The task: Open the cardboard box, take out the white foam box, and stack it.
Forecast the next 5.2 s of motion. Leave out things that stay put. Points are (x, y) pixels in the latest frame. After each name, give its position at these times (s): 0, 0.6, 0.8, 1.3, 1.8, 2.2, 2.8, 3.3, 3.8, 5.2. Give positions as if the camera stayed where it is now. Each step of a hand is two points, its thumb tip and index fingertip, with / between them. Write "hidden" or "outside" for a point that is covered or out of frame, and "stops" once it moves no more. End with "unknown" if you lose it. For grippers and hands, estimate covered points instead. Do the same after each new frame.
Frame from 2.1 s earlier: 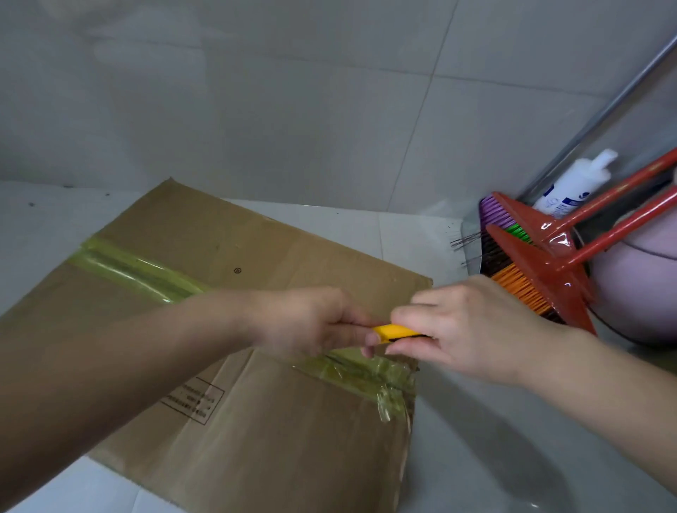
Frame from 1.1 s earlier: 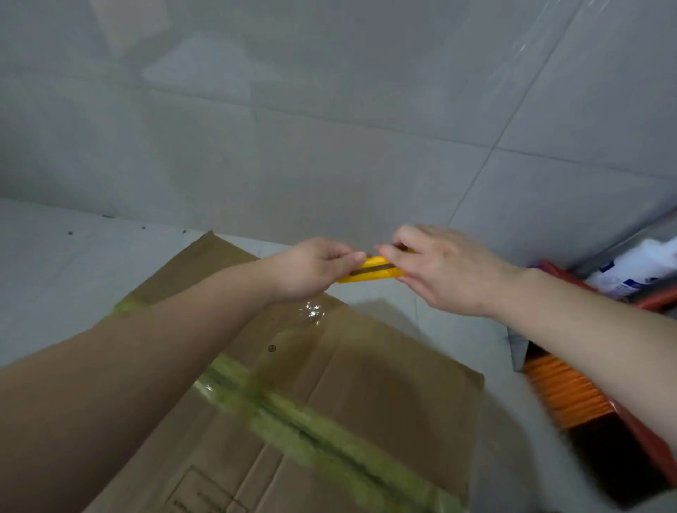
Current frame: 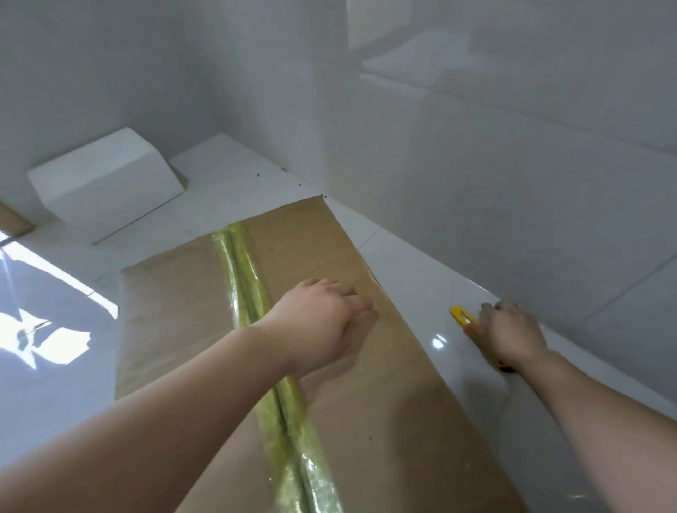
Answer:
yellow utility knife: (478, 337) (457, 351) (457, 351) (457, 351) (457, 351) (457, 351) hidden hidden hidden hidden
brown cardboard box with yellow tape: (291, 386) (291, 386) (291, 403) (275, 425) (273, 420) (244, 423) (245, 428) (260, 432) (226, 460) (183, 460)
left hand: (354, 313)/(380, 294) (242, 390)/(285, 389) (238, 388)/(277, 385) (113, 356)/(128, 347) (126, 434)/(85, 413) (77, 420)/(67, 396) (170, 380)/(159, 382) (203, 414)/(178, 444) (184, 440)/(149, 472) outside
right hand: (468, 323)/(487, 320) (303, 378)/(339, 304) (277, 410)/(287, 329) (201, 414)/(218, 344) (255, 390)/(250, 348) (226, 384)/(219, 343) (409, 276)/(385, 225) (353, 368)/(380, 312) (267, 403)/(294, 408) outside

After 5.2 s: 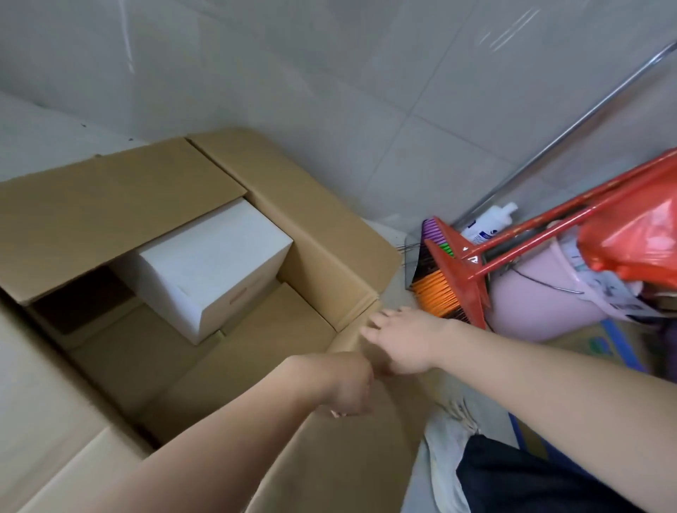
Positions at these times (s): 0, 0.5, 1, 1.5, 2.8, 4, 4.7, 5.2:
brown cardboard box with yellow tape: (201, 338) (206, 329) (206, 329) (178, 290) (186, 268) stops
white foam box: (206, 264) (206, 264) (206, 264) (206, 264) (190, 261) (167, 199) hidden hidden
left hand: (359, 399)/(351, 414) (259, 308)/(263, 306) (107, 311)/(107, 284) (9, 188)/outside (143, 267)/(88, 245) (131, 151)/outside unknown
right hand: (384, 364)/(361, 326) (250, 288)/(247, 264) (165, 274)/(144, 228) (129, 185)/(115, 136) (196, 232)/(235, 199) (190, 141)/(209, 121) unknown

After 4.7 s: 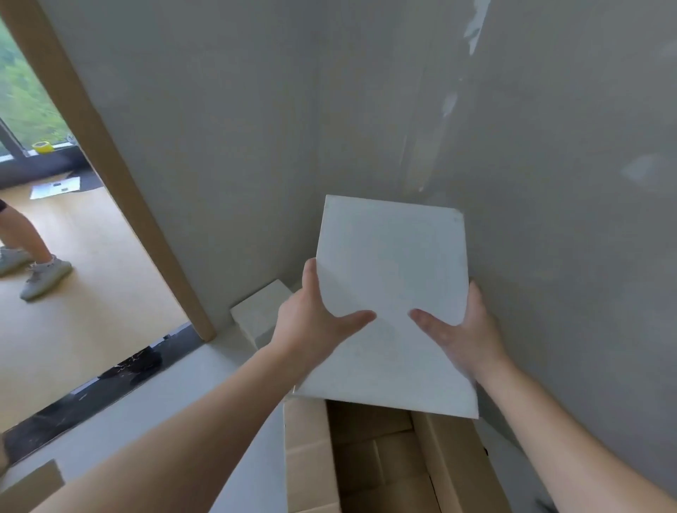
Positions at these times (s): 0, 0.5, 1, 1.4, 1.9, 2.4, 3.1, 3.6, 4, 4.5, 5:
white foam box: (389, 305) (319, 239) (296, 242) (285, 273) (275, 299) (276, 306) (270, 302) (292, 281) (306, 266) stops
white foam box: (261, 312) (261, 312) (261, 312) (261, 312) (261, 312) (261, 312) (261, 312) (275, 314) (293, 299) stops
left hand: (376, 310)/(326, 256) (278, 214)/(255, 177) (267, 212)/(253, 183) (264, 251)/(256, 226) (259, 288)/(256, 267) (253, 287)/(249, 278) (237, 305)/(249, 313) (266, 287)/(277, 293) (284, 275)/(295, 280) (308, 301)/(286, 293) (306, 304)/(287, 292)
right hand: (412, 313)/(441, 279) (308, 222)/(342, 207) (286, 219)/(315, 213) (279, 259)/(301, 256) (269, 294)/(286, 292) (273, 301)/(296, 299) (265, 303)/(287, 288) (277, 299)/(306, 279) (295, 283)/(320, 266) (294, 285)/(313, 267) (294, 287)/(314, 268)

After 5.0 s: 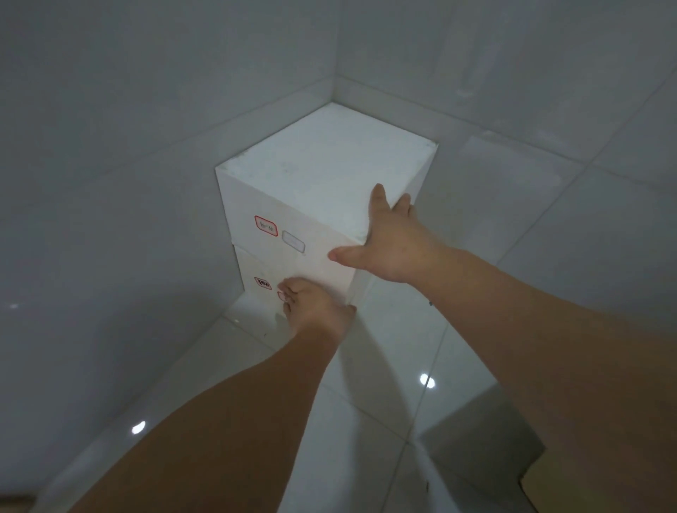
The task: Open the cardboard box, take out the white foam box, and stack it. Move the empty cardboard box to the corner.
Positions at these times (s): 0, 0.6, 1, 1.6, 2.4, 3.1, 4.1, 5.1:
brown cardboard box with yellow tape: (555, 487) (555, 487) (555, 487) (555, 487) (555, 487) (555, 487) outside outside
white foam box: (296, 288) (330, 279) stops
left hand: (353, 306)/(281, 283) (303, 319)/(292, 265) outside/(643, 144) unknown
right hand: (327, 256)/(380, 180) (468, 204)/(502, 140) unknown

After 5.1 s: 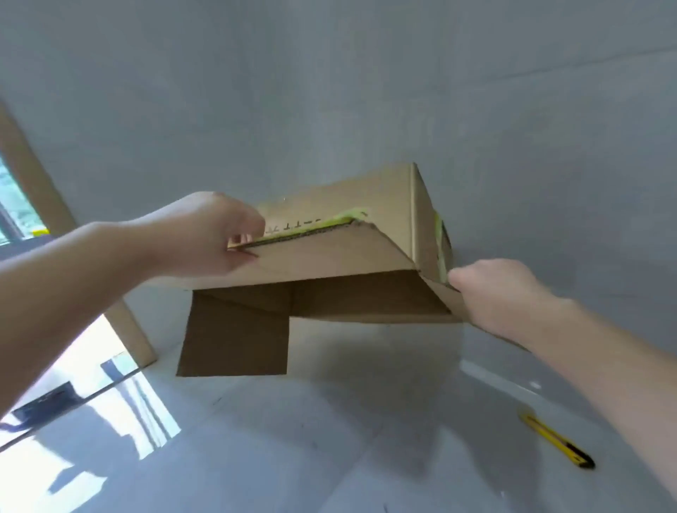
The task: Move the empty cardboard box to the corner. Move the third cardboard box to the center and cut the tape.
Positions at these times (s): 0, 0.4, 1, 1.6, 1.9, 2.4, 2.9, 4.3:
brown cardboard box with yellow tape: (328, 264) (319, 379) (315, 441) (320, 497) (330, 486) (349, 479) (329, 455) (329, 455)
left hand: (254, 258)/(246, 248) (258, 461)/(277, 464) (321, 424)/(308, 407) (242, 443)/(200, 429) (256, 427)/(211, 417) (292, 400)/(256, 378) (396, 426)/(386, 395) (449, 399)/(435, 395)
right hand: (479, 289)/(468, 294) (478, 419)/(472, 430) (377, 480)/(377, 431) outside/(386, 471) (387, 498)/(422, 442) outside/(444, 468) (409, 501)/(431, 458) (556, 460)/(558, 452)

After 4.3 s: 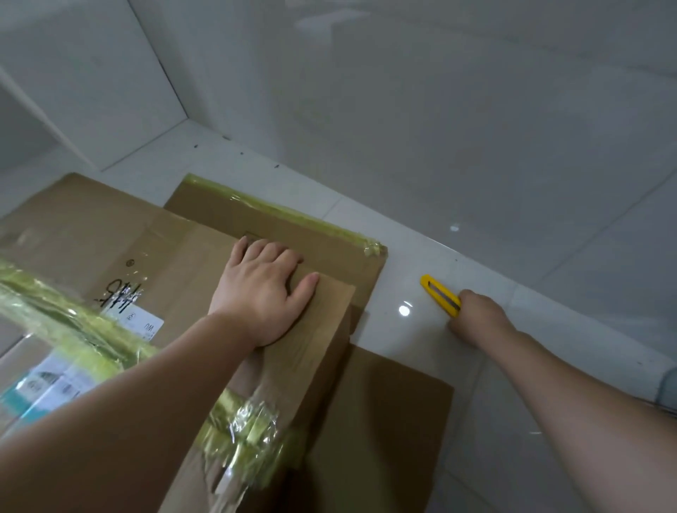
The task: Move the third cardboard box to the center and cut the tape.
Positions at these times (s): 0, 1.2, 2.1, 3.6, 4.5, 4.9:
yellow utility knife: (453, 305) (397, 298) (360, 431) outside outside outside
left hand: (314, 269)/(303, 259) (267, 383)/(290, 346) (277, 463)/(275, 404) (200, 460)/(226, 373) (208, 448)/(229, 375) (211, 449)/(230, 371)
right hand: (458, 321)/(463, 311) (402, 304)/(391, 345) (364, 423)/(345, 414) outside outside/(340, 504) outside

